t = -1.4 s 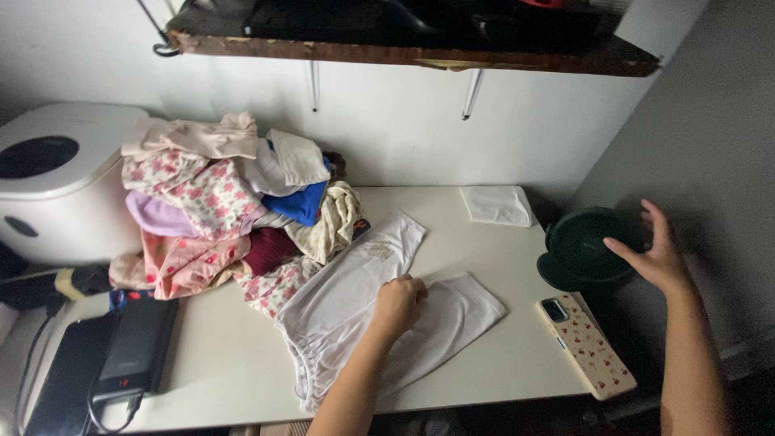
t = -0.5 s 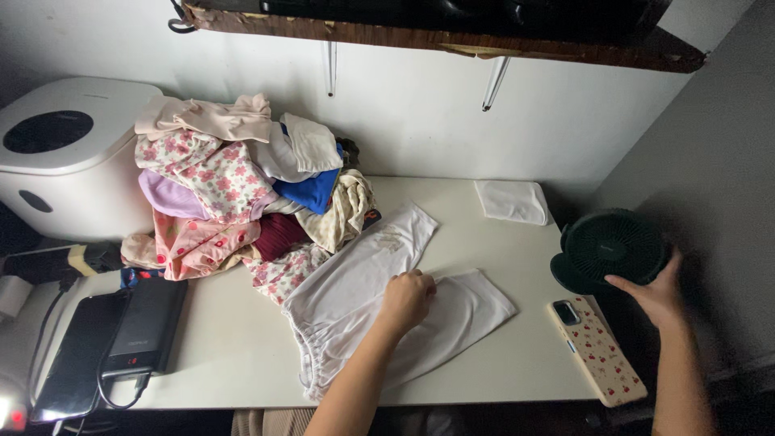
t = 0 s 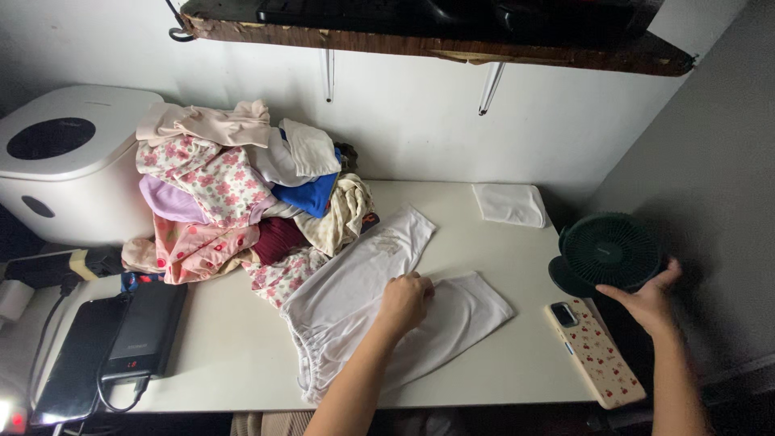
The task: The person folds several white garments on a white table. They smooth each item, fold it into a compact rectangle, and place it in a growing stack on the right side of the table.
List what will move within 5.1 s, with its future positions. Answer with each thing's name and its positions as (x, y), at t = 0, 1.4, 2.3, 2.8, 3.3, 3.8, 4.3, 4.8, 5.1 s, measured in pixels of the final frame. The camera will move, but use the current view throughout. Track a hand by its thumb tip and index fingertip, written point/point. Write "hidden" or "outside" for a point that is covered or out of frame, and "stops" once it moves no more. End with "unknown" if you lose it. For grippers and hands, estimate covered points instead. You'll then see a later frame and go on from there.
left hand: (423, 295)/(427, 296) (331, 308)/(322, 279) (344, 259)/(343, 260) (348, 264)/(351, 262) (352, 264)/(354, 261) (352, 267)/(354, 261) (348, 291)/(350, 273) (361, 322)/(326, 286) (355, 329)/(325, 286)
right hand: (600, 289)/(671, 258) (373, 247)/(384, 218) (367, 263)/(366, 238) (371, 264)/(368, 243) (373, 267)/(369, 245) (372, 267)/(368, 244) (371, 270)/(366, 245) (398, 228)/(407, 205) (331, 323)/(327, 283)

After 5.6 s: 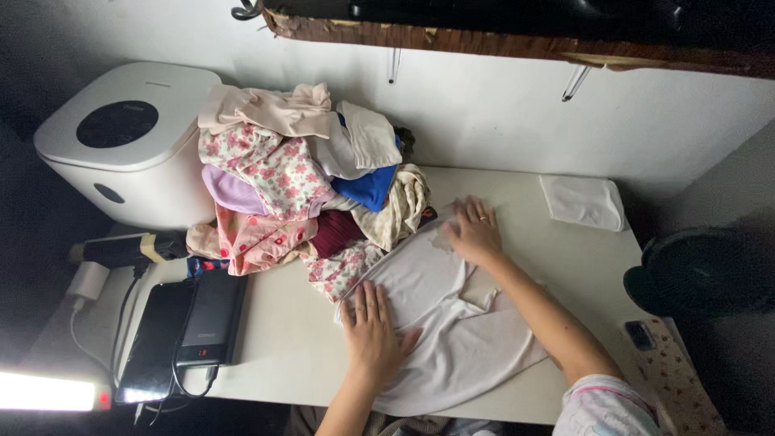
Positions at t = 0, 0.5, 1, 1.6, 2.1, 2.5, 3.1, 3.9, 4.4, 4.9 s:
white baby pants: (438, 310) (441, 319) (449, 317) (447, 315) (441, 313) (437, 311) (436, 313) (441, 311) (430, 311) (412, 305)
left hand: (419, 328)/(376, 285) (413, 328)/(376, 287) (418, 340)/(396, 302) (413, 332)/(377, 293) (415, 333)/(379, 294) (414, 338)/(398, 303) (385, 423)/(396, 391) (372, 385)/(385, 365) (333, 354)/(335, 335) (330, 342)/(326, 344)
right hand: (444, 225)/(455, 197) (405, 291)/(398, 261) (434, 363)/(432, 320) (477, 329)/(483, 292) (485, 338)/(483, 301) (529, 326)/(532, 295) (550, 325)/(565, 324) (593, 312)/(576, 299) (532, 247)/(525, 254) (472, 225)/(477, 218)

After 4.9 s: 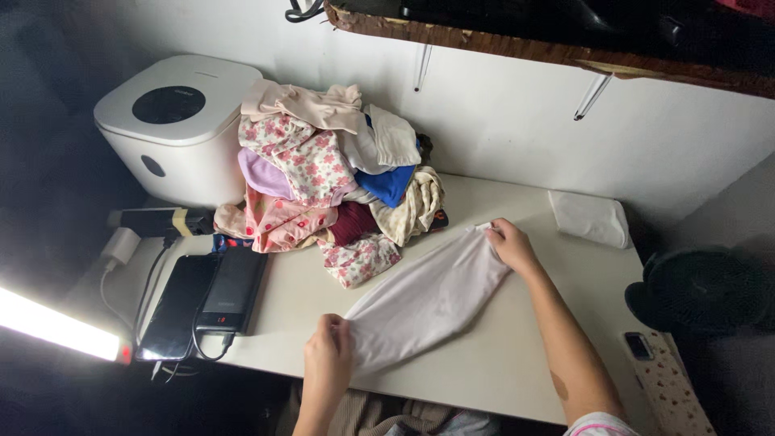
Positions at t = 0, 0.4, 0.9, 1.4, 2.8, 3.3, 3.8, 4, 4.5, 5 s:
white baby pants: (424, 300) (418, 299) (418, 305) (419, 302) (407, 307) (409, 302) (401, 308) (399, 307) (407, 306) (405, 303)
left hand: (345, 325)/(341, 327) (343, 323)/(328, 306) (357, 339)/(338, 330) (325, 316)/(323, 305) (402, 331)/(374, 287) (403, 331)/(379, 287) (331, 316)/(310, 298) (432, 298)/(422, 267) (391, 322)/(368, 287) (372, 323)/(352, 284)
right hand: (487, 230)/(493, 225) (480, 231)/(487, 227) (467, 246)/(474, 237) (484, 232)/(484, 233) (443, 258)/(454, 233) (402, 290)/(397, 260) (433, 260)/(436, 235) (435, 260)/(436, 236) (437, 259)/(433, 237) (367, 326)/(357, 296)

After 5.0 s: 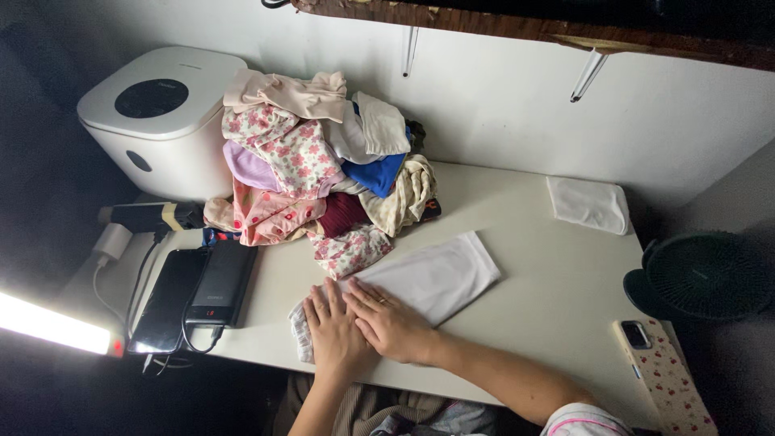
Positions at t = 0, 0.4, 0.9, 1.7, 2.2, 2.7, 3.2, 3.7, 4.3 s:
white baby pants: (400, 297) (397, 298) (397, 297) (400, 307) (409, 325) (403, 327) (418, 265) (413, 290) (407, 289)
left hand: (366, 318)/(346, 279) (372, 316)/(345, 281) (372, 314)/(346, 278) (319, 319)/(306, 300) (324, 333)/(301, 326) (313, 306)/(304, 317) (338, 337)/(337, 331) (362, 314)/(367, 307) (384, 327)/(370, 290)
right hand: (361, 321)/(351, 291) (417, 261)/(414, 234) (373, 312)/(365, 282) (467, 259)/(460, 242) (482, 276)/(486, 269) (479, 281)/(483, 272) (520, 249)/(512, 248) (448, 269)/(442, 259) (456, 269)/(451, 244)

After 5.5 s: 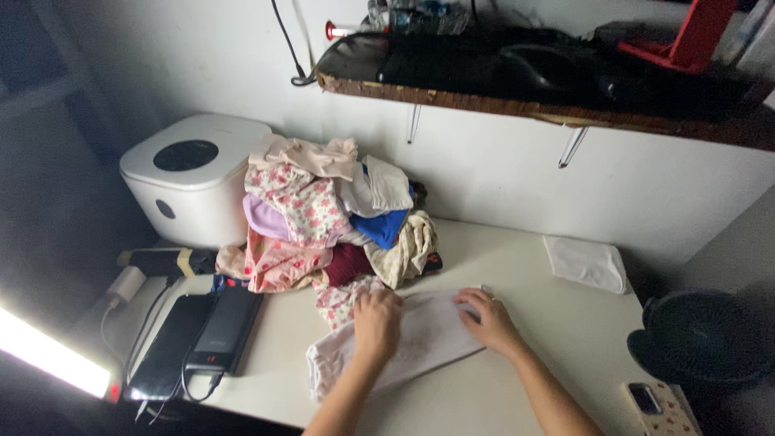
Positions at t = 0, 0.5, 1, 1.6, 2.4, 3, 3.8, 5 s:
left hand: (399, 310)/(399, 303) (432, 435)/outside outside (403, 343)/(391, 309) (389, 353)/(367, 317) (438, 334)/(428, 312) (406, 352)/(389, 307) (409, 352)/(389, 310)
right hand: (461, 313)/(457, 301) (461, 314)/(457, 302) (464, 310)/(459, 298) (445, 316)/(447, 289) (426, 320)/(421, 293) (456, 302)/(456, 279) (394, 344)/(393, 309) (420, 326)/(418, 297)

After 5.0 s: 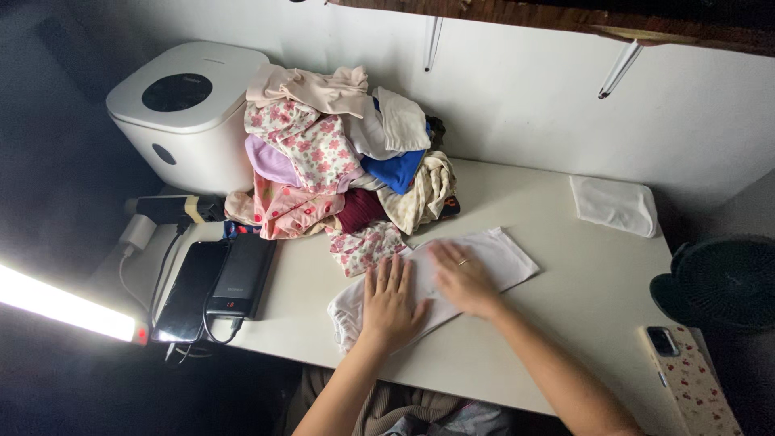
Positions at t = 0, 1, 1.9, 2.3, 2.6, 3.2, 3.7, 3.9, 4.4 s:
white baby pants: (431, 286) (431, 285) (432, 285) (454, 279) (459, 276) stops
left hand: (425, 300)/(403, 259) (418, 311)/(397, 273) (371, 287)/(359, 273) (441, 270)/(424, 251) (453, 301)/(430, 257) (435, 297)/(424, 262) (406, 264)/(402, 236) (427, 274)/(431, 248) (440, 327)/(427, 277)
right hand: (435, 275)/(432, 245) (461, 260)/(461, 233) (455, 263)/(455, 238) (466, 262)/(456, 238) (439, 272)/(432, 253) (444, 275)/(444, 240) stops

